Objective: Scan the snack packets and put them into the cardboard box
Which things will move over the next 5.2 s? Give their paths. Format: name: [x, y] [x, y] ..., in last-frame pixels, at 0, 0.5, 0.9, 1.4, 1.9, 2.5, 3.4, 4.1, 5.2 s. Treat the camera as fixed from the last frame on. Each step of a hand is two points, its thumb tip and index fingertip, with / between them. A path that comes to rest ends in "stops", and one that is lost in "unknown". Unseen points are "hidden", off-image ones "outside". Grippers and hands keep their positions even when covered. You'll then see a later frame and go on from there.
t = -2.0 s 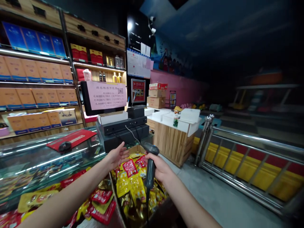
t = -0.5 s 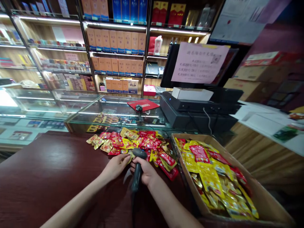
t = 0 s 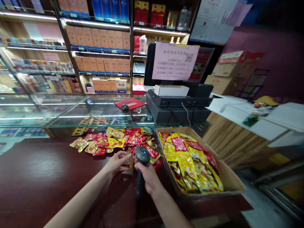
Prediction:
black handheld barcode scanner: [141, 166] [152, 178] [152, 179] [157, 171] [192, 154] [205, 152] hidden [148, 168] [151, 172]
pale yellow snack packet: [132, 161] [135, 151] [138, 151] [136, 160] [160, 141] [176, 143] [182, 143] stops
small red snack packet: hidden hidden hidden hidden hidden hidden [142, 150] [133, 160] [137, 151]
left hand: [131, 155]/[129, 155] [136, 149]/[133, 146] [139, 147]/[135, 144] [138, 151]/[138, 152] [165, 125]/[170, 136] [173, 120]/[173, 130] [139, 142]/[145, 146] [129, 153]/[130, 152] [138, 150]/[135, 150]
right hand: [134, 165]/[134, 159] [143, 175]/[144, 173] [143, 178]/[144, 178] [149, 168]/[149, 161] [184, 146]/[182, 142] [198, 145]/[194, 141] unknown

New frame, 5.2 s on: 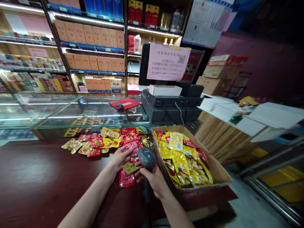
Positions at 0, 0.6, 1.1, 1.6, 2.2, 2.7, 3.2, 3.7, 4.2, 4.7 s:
black handheld barcode scanner: [147, 170] [146, 172] [151, 168] [176, 144] [186, 142] [168, 160] [151, 177] [146, 167] [148, 162] [144, 163]
small red snack packet: [133, 151] [137, 142] [137, 144] [154, 136] [163, 135] [160, 134] stops
large gold-yellow snack packet: [133, 167] [133, 167] [133, 167] [133, 167] [133, 167] [133, 167] [136, 163] [134, 157] [132, 154] [130, 140]
left hand: [133, 149]/[131, 149] [140, 141]/[136, 141] [140, 142]/[135, 143] [146, 115]/[157, 128] [156, 113]/[162, 125] [125, 135]/[136, 142] [136, 157]/[135, 153] [139, 161]/[139, 159] [135, 153]/[135, 148] [132, 138]/[132, 135]
right hand: [139, 168]/[137, 165] [136, 168]/[138, 173] [143, 165]/[144, 160] [170, 136]/[171, 135] [179, 134]/[178, 133] unknown

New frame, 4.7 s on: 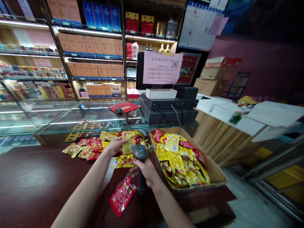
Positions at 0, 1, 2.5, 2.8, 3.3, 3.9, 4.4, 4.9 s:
black handheld barcode scanner: [141, 165] [153, 158] [152, 190] [146, 192] [145, 173] [142, 182] [142, 183] [151, 175]
large gold-yellow snack packet: [128, 142] [137, 148] [178, 166] stops
large red snack packet: [123, 196] [123, 196] [123, 196] [119, 194] [130, 161] [129, 152] [129, 156] [136, 160]
left hand: [130, 141]/[130, 138] [137, 140]/[140, 141] [121, 159]/[125, 166] [124, 182]/[125, 176] [129, 167]/[125, 156] [130, 147]/[128, 149] [131, 149]/[129, 152] [132, 150]/[134, 155]
right hand: [133, 161]/[133, 162] [146, 153]/[146, 149] [144, 190]/[141, 183] [138, 191]/[137, 184] [139, 169]/[140, 163] [133, 181]/[133, 178] [132, 184]/[133, 183] [143, 171]/[144, 164]

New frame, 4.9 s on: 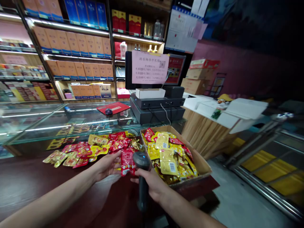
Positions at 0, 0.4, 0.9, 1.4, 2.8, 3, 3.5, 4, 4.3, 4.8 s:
black handheld barcode scanner: [142, 175] [173, 159] [190, 155] [140, 164] [129, 167] [128, 174] [127, 179] [136, 164] [153, 145] [167, 138]
large red snack packet: [127, 161] [154, 146] [174, 146] [171, 145] stops
small bright yellow snack packet: [115, 165] [115, 165] [115, 165] [115, 165] [114, 155] [116, 151] [120, 149] [122, 153] [137, 138] [155, 133]
left hand: [122, 151]/[125, 156] [144, 130]/[151, 137] [155, 127]/[159, 133] [117, 137]/[123, 142] [113, 158]/[115, 156] [115, 154]/[116, 153] [119, 152]/[118, 152] [120, 148]/[123, 151] [130, 122]/[140, 132] [142, 115]/[145, 124]
right hand: [134, 172]/[136, 165] [166, 153]/[165, 149] [183, 148]/[182, 145] [134, 160]/[134, 156] [121, 165]/[122, 163] [119, 173]/[121, 173] [118, 180]/[119, 179] [129, 165]/[129, 159] [147, 141]/[146, 137] [162, 132]/[162, 131]

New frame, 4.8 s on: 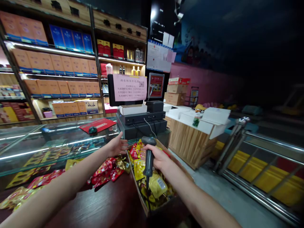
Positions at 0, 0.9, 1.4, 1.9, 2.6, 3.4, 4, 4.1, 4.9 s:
black handheld barcode scanner: [149, 154] [111, 175] [112, 172] [108, 178] [116, 173] [158, 161] [112, 173] [112, 172] [112, 168]
small red snack packet: hidden [104, 167] [100, 172] [101, 170] [106, 172] [138, 162] stops
red snack packet with white print: hidden hidden hidden hidden hidden hidden [100, 167] [100, 167] [96, 160]
left hand: [123, 132]/[129, 141] [105, 172]/[104, 162] [100, 170]/[100, 168] [102, 168]/[102, 166] [102, 165]/[105, 167] [124, 141]/[135, 145] [82, 164]/[94, 166] [85, 165]/[95, 166] [94, 160]/[94, 159]
right hand: [144, 148]/[143, 147] [107, 167]/[109, 165] [105, 168]/[105, 171] [101, 178]/[102, 183] [110, 169]/[110, 166] [154, 150]/[151, 149] [107, 165]/[109, 165] [107, 165]/[109, 165] [106, 163]/[107, 162]

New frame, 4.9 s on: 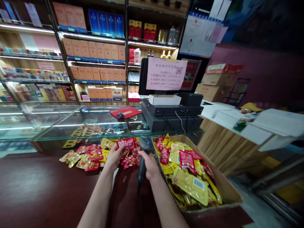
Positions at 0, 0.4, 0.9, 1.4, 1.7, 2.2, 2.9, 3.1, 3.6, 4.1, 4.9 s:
black handheld barcode scanner: [143, 156] [147, 161] [147, 161] [146, 159] [149, 158] [157, 159] [218, 171] [182, 165] [150, 163] [128, 161] [148, 165]
red snack packet with white print: [126, 145] [130, 146] [132, 144] [132, 144] [133, 147] [138, 151] [198, 163] stops
small bright yellow snack packet: [105, 155] [105, 155] [105, 155] [105, 155] [105, 155] [105, 155] [105, 155] [105, 155] [105, 155] [118, 157] [132, 153]
left hand: [126, 144]/[125, 144] [134, 147]/[129, 144] [136, 147]/[133, 142] [137, 148]/[135, 144] [136, 149]/[132, 145] [125, 135]/[139, 145] [170, 135]/[181, 148] [144, 136]/[155, 145] [109, 150]/[111, 148] [114, 165]/[118, 153] [131, 152]/[131, 149]
right hand: [138, 151]/[138, 149] [141, 155]/[141, 155] [140, 157]/[140, 158] [138, 156]/[138, 159] [142, 153]/[143, 150] [153, 148]/[150, 148] [214, 157]/[211, 155] [177, 153]/[174, 151] unknown

